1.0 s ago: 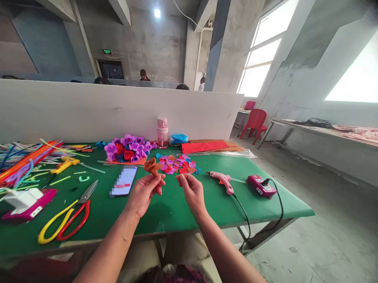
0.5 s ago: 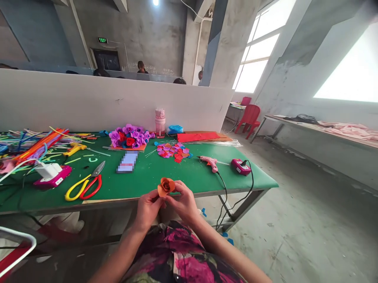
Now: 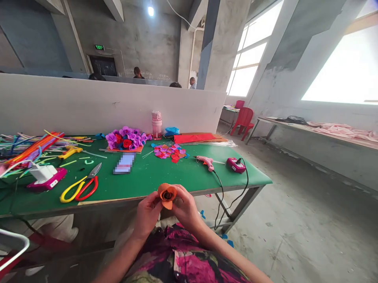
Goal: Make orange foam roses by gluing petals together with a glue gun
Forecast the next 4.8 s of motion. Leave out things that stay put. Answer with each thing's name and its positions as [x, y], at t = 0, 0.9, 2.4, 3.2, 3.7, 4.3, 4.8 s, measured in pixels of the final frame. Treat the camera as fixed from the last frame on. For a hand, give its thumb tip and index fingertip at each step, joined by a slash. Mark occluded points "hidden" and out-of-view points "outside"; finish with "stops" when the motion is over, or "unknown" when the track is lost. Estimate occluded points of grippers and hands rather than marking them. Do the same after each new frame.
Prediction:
orange foam rose: [167, 195] [157, 202] [162, 210] [166, 209] [165, 199] [156, 188] [152, 189]
left hand: [165, 199]/[166, 198] [165, 203]/[165, 199] [159, 204]/[166, 199] [160, 207]/[170, 207] [161, 203]/[164, 203] [158, 197]/[158, 199] [156, 197]/[156, 202]
right hand: [168, 202]/[164, 191] [162, 210]/[164, 212] [171, 209]/[167, 211] [173, 208]/[169, 209] [183, 193]/[184, 202] [175, 189]/[176, 199] [161, 194]/[161, 198]

